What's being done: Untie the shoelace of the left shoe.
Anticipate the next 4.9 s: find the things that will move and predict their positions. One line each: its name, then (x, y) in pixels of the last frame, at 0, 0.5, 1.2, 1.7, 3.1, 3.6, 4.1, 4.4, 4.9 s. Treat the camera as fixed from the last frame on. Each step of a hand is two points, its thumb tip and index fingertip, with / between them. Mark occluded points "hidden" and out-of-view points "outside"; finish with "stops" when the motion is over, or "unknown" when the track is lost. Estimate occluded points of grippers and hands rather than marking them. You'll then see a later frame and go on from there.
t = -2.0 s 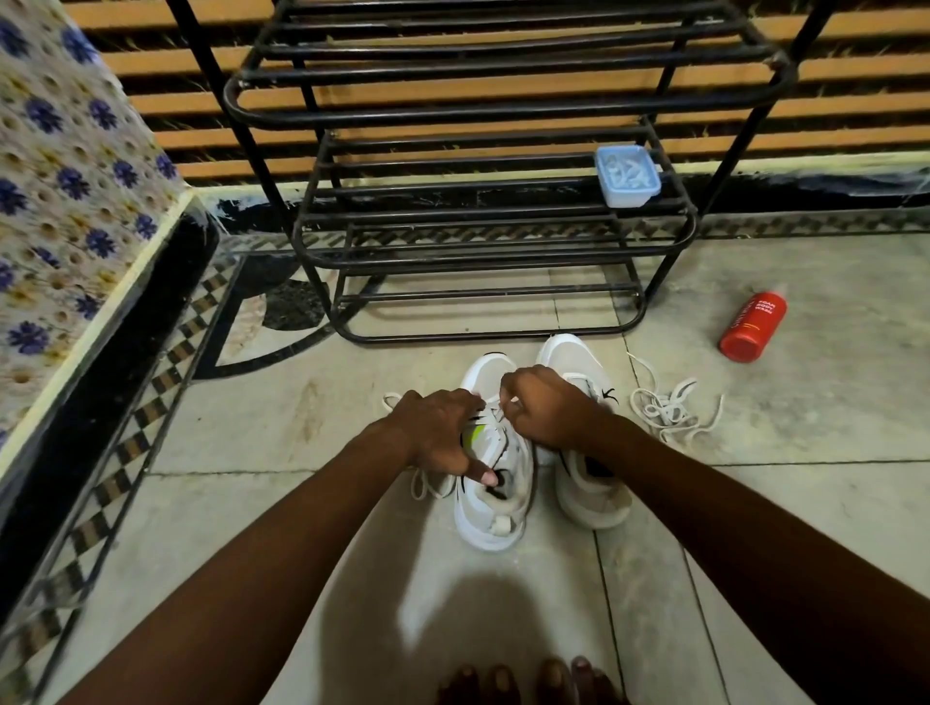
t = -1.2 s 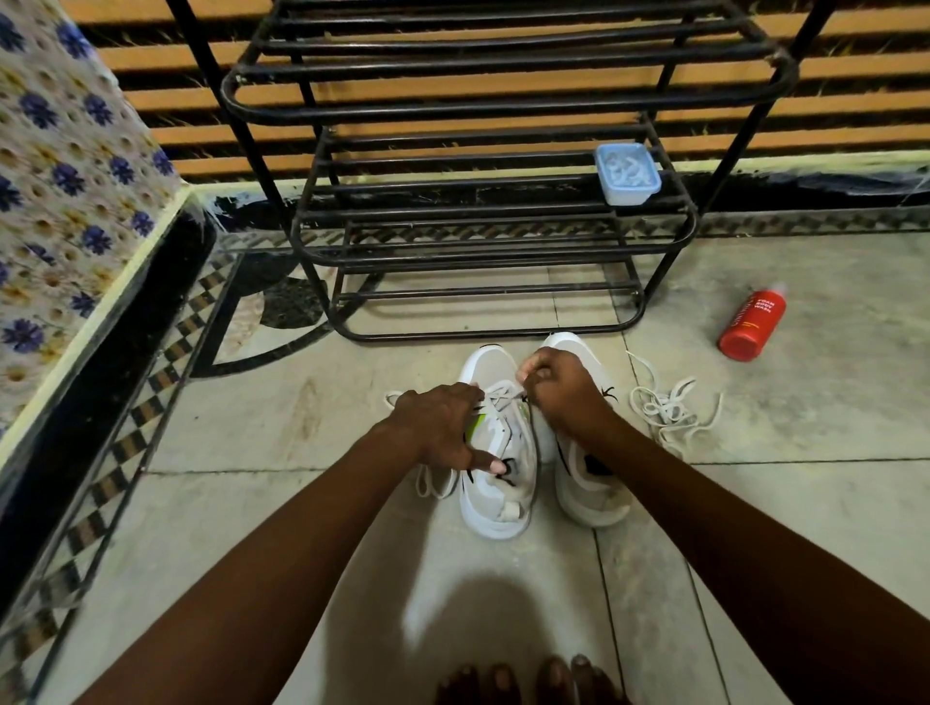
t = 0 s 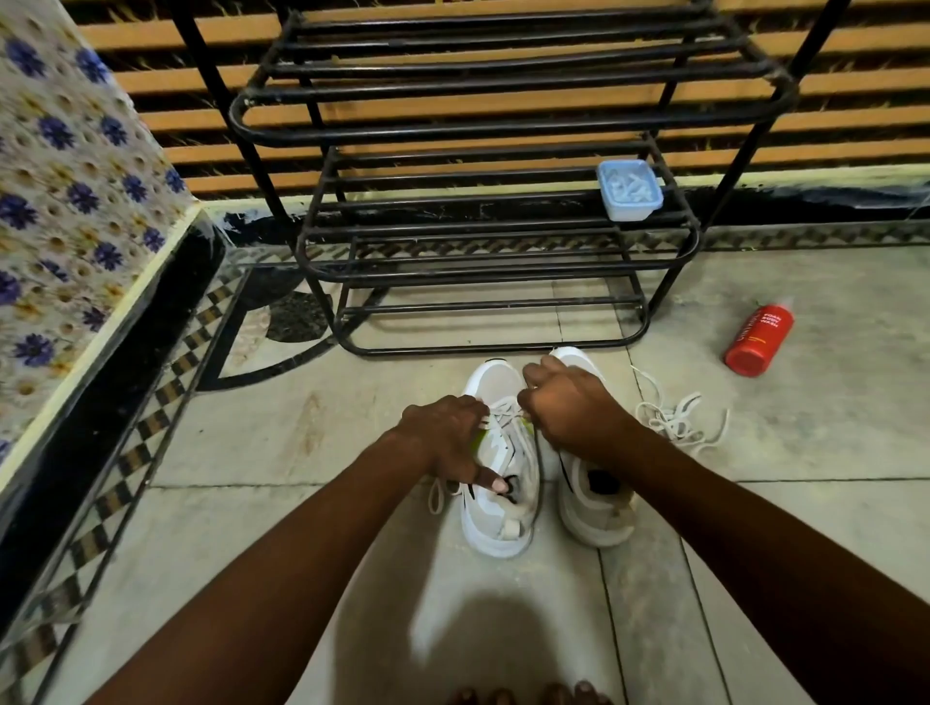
white shoelace: (509, 411) (516, 412) (537, 407) (535, 402) (517, 410) (512, 414) (520, 408) (499, 411) (479, 406)
left hand: (507, 490)/(485, 415) (506, 488)/(485, 411) (506, 490)/(485, 419) (506, 490)/(485, 420) (507, 484)/(490, 416) (496, 420)/(504, 416) (492, 405)/(497, 398) (474, 391)/(474, 386) (434, 369)/(435, 379)
right hand: (534, 408)/(537, 407) (541, 392)/(533, 390) (573, 329)/(573, 339) (564, 341)/(570, 351) (544, 401)/(561, 404) (521, 440)/(530, 428) (529, 460)/(524, 416) (527, 472)/(526, 417) (519, 462)/(518, 430)

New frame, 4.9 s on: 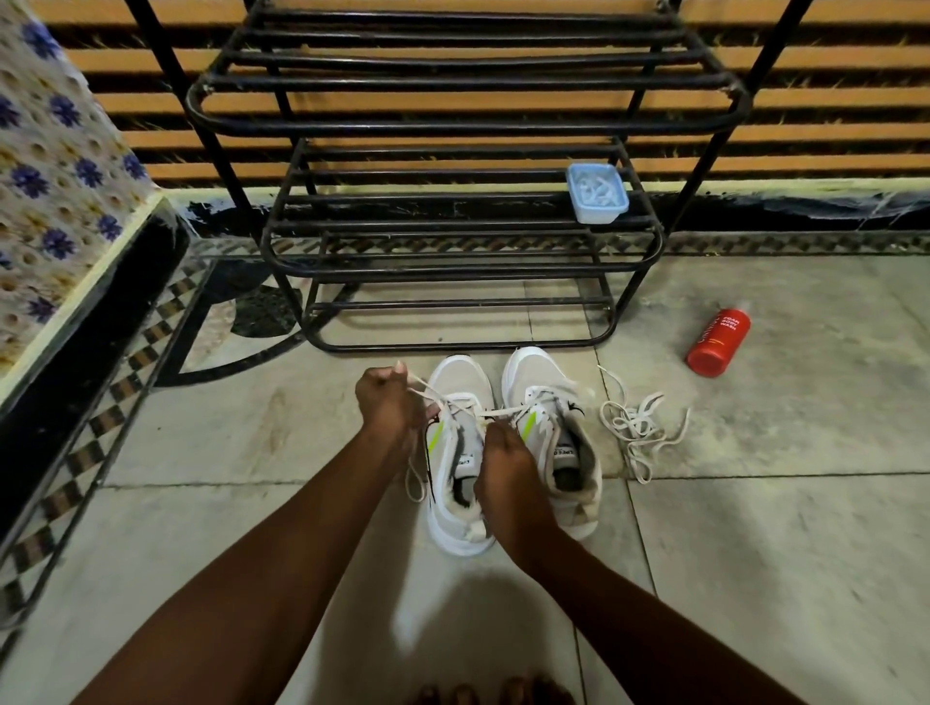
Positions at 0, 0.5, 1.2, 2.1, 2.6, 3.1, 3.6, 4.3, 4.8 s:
white shoelace: (448, 404) (479, 410) (465, 401) (432, 381) (436, 398) (464, 411) (418, 409) (462, 417) (457, 410)
left hand: (403, 367)/(403, 376) (479, 417)/(460, 414) (450, 380)/(451, 367) (377, 312)/(387, 317) (418, 371)/(424, 375) (453, 405)/(447, 401) (373, 385)/(388, 383) (458, 474)/(448, 396) (469, 479)/(447, 411)
right hand: (486, 460)/(486, 428) (472, 445)/(480, 447) (502, 445)/(508, 425) (501, 447)/(511, 419) (499, 451)/(503, 425) (496, 451)/(501, 429) (495, 453)/(496, 436) (472, 427)/(466, 407) (476, 399)/(472, 392)

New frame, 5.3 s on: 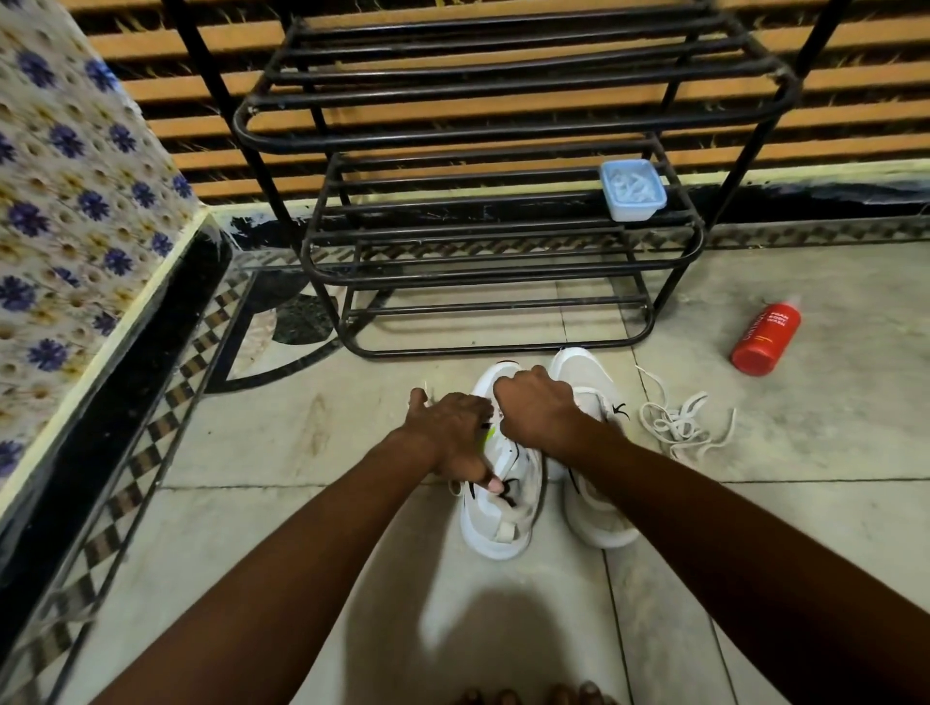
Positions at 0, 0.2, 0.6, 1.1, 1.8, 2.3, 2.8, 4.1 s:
white shoelace: (496, 413) (505, 406) (503, 414) (506, 412) (525, 401) (512, 408) (514, 403) (538, 402)
right hand: (510, 413)/(506, 398) (515, 399)/(510, 399) (507, 408)/(514, 396) (518, 405)/(522, 406) (544, 384)/(535, 389) (539, 417)/(506, 388) (550, 372)/(524, 352) (563, 335)/(559, 354)

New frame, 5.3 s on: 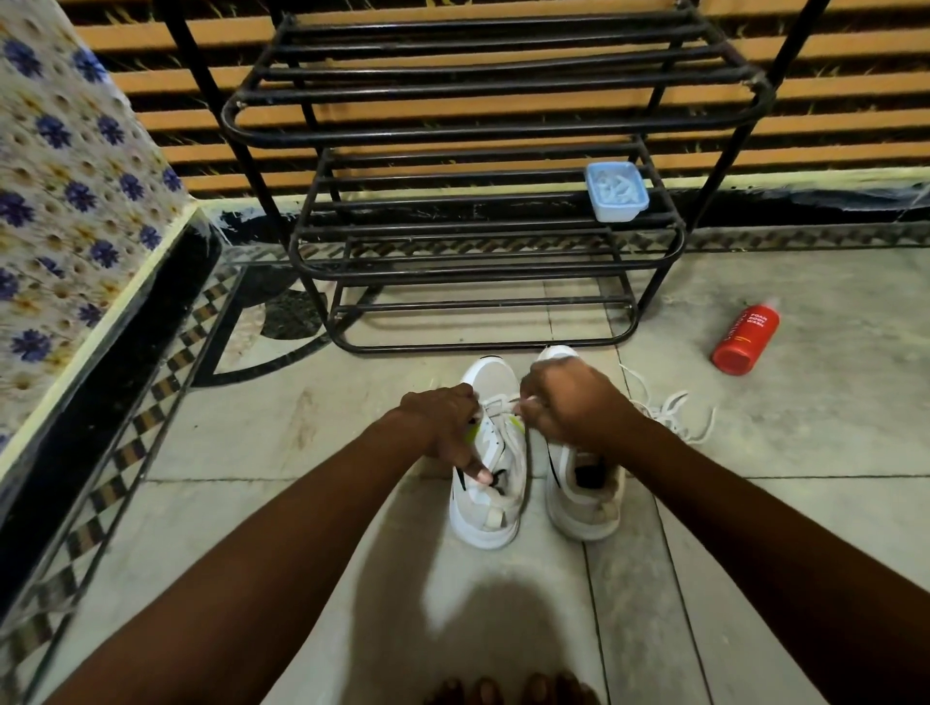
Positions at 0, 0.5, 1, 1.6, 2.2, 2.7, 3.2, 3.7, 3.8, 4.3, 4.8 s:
white shoelace: (509, 403) (529, 393) (495, 407) (493, 398) (490, 399) (465, 377) (448, 393) (461, 404) (464, 385) (442, 428) (441, 379)
left hand: (489, 480)/(475, 413) (491, 478)/(473, 421) (468, 445)/(462, 409) (467, 417)/(474, 404) (464, 384)/(467, 378) (434, 357)/(458, 341) (458, 304)/(475, 295) (461, 375)/(456, 384) (456, 358)/(453, 373) (461, 374)/(461, 370) (381, 277)/(403, 305)
right hand: (516, 402)/(524, 398) (563, 346)/(576, 348) (512, 422)/(512, 414) (505, 455)/(495, 438) (503, 449)/(496, 438) (507, 459)/(503, 445) (505, 460)/(504, 444) (507, 454)/(499, 439) stops

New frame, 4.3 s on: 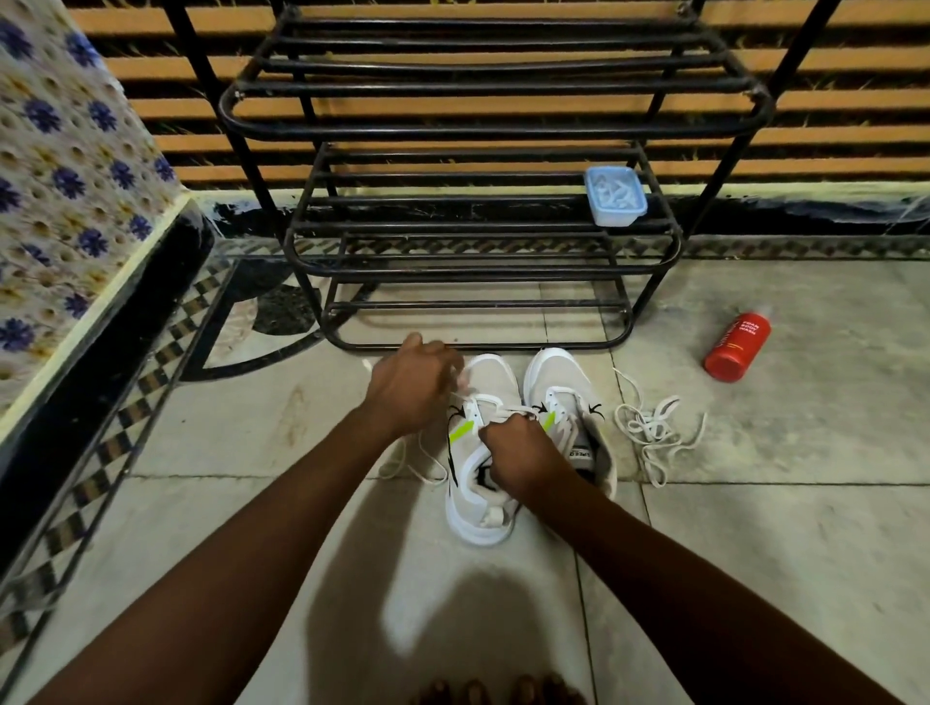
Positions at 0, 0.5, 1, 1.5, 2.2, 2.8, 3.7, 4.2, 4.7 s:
white shoelace: (436, 429) (437, 379) (453, 411) (436, 412) (463, 398) (425, 397) (447, 387) (533, 343) (654, 410)
left hand: (456, 374)/(456, 370) (379, 275)/(400, 304) (462, 402)/(456, 398) (417, 342)/(431, 360) (454, 407)/(460, 397) (409, 375)/(412, 375) (438, 400)/(435, 410) (534, 327)/(554, 329) (672, 366)/(670, 374)
right hand: (501, 459)/(494, 444) (500, 460)/(489, 439) (503, 458)/(493, 443) (498, 466)/(484, 438) (504, 457)/(493, 428) (508, 459)/(502, 430) (504, 418)/(492, 376) (545, 372)/(535, 388) (688, 417)/(673, 421)

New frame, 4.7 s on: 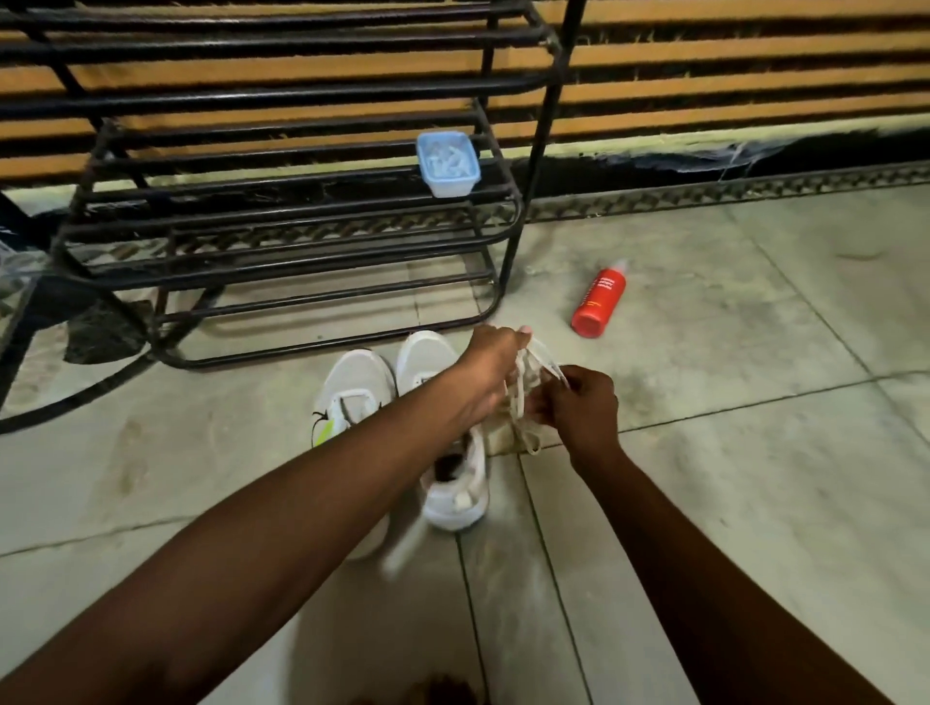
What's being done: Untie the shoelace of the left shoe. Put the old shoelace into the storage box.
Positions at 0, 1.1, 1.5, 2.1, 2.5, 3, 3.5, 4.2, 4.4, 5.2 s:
white shoelace: (527, 378) (535, 396) (511, 396) stops
small clear plastic box: (449, 170) (449, 170) (449, 170) (444, 168) (415, 180) (326, 290) (331, 344) (272, 423) (256, 446) (202, 443)
blue plastic box lid: (448, 157) (448, 157) (448, 157) (446, 160) (416, 171) (335, 281) (342, 337) (285, 416) (268, 437) (237, 442)
left hand: (525, 335)/(526, 344) (512, 386)/(519, 382) (453, 319)/(468, 312) (428, 183)/(424, 145) (382, 186)/(381, 158) (292, 276)/(301, 264) (314, 329)/(331, 299) (256, 376)/(281, 388) (243, 401)/(280, 409) (196, 421)/(211, 440)
right hand: (549, 383)/(535, 389) (557, 405)/(552, 394) (515, 323)/(507, 312) (464, 165)/(463, 146) (444, 178)/(435, 168) (356, 295)/(371, 262) (348, 345)/(350, 297) (292, 414)/(322, 381) (276, 434)/(271, 390) (249, 428)/(251, 396)

